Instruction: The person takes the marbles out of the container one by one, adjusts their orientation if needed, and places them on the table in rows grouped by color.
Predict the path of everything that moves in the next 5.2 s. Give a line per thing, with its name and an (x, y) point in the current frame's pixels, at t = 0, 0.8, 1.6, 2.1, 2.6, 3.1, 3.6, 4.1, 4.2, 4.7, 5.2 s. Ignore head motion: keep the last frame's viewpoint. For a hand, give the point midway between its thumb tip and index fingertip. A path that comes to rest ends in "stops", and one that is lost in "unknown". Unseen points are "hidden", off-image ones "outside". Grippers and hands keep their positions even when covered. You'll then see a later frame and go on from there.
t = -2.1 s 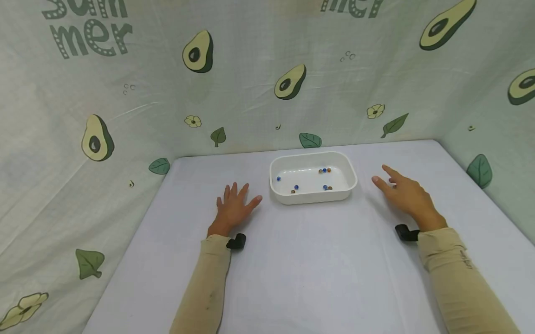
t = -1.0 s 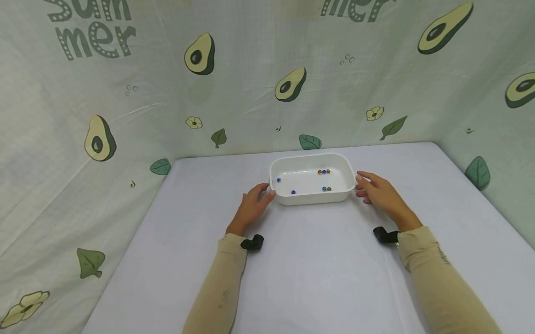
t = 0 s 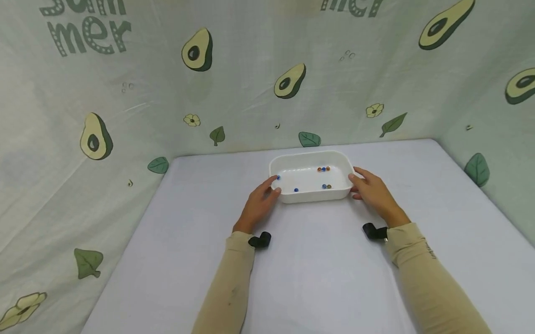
left hand: (279, 182) (285, 191) (283, 193) (283, 195) stops
right hand: (356, 170) (356, 172) (361, 170) (372, 165) (362, 155) (345, 149) (338, 150) (336, 151) (336, 151) (327, 151) (318, 154)

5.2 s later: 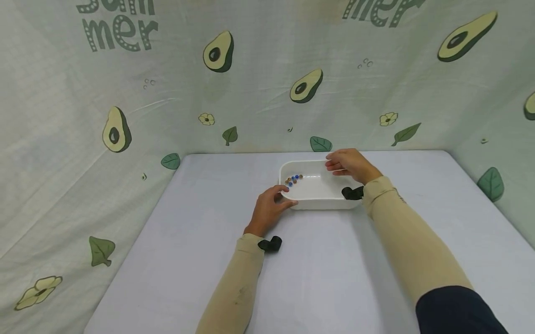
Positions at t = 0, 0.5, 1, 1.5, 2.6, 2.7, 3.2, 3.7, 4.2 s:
blue marble: hidden (314, 186) (314, 186) hidden (314, 177) (315, 177) (315, 168) (317, 163) (319, 159)
right hand: (331, 158) (322, 165) (320, 172) (319, 175) (323, 179) (323, 179) (322, 167) (325, 161) (326, 159)

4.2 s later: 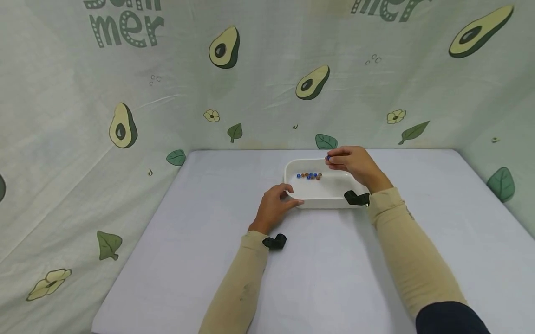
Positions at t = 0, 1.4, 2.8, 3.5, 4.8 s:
blue marble: (327, 158) (330, 179) (313, 206) (308, 216) (302, 222)
right hand: (332, 157) (335, 180) (316, 209) (311, 218) (304, 224)

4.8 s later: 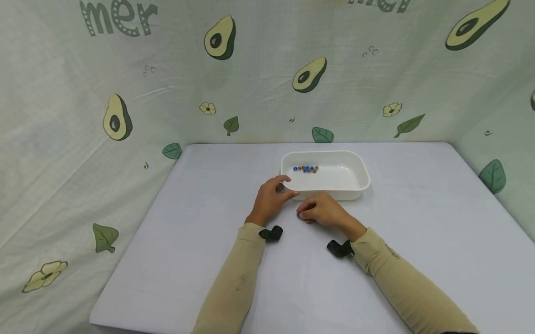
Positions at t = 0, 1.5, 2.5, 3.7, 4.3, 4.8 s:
right hand: (300, 217) (306, 210) (316, 205) (332, 170) (330, 157) (325, 155)

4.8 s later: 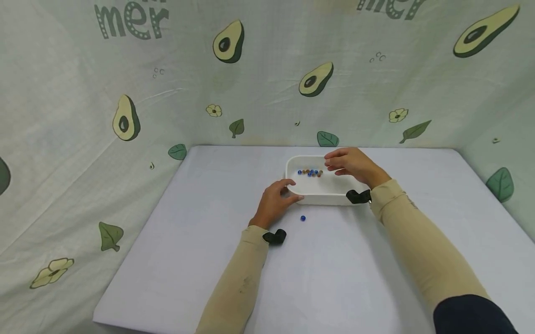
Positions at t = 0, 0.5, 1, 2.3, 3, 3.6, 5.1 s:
blue marble: (316, 172) (316, 172) (316, 172) (314, 172) (310, 173) (309, 174) (318, 158)
right hand: (330, 159) (328, 157) (323, 161) (319, 171) (317, 175) (316, 175) (320, 156)

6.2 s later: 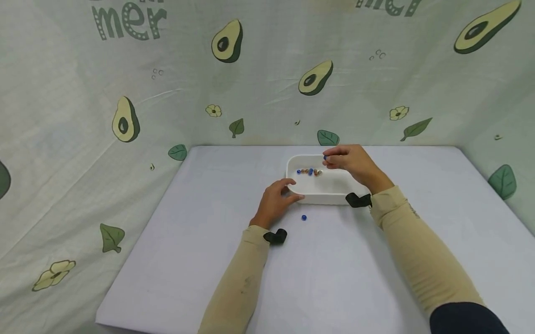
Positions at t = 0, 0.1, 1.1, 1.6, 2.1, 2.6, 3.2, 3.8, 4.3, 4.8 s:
blue marble: (325, 158) (326, 158) (330, 171) (331, 182) (331, 191) (326, 200) (317, 212) (312, 215) stops
right hand: (329, 156) (329, 157) (333, 171) (334, 183) (335, 193) (330, 202) (320, 214) (315, 217) stops

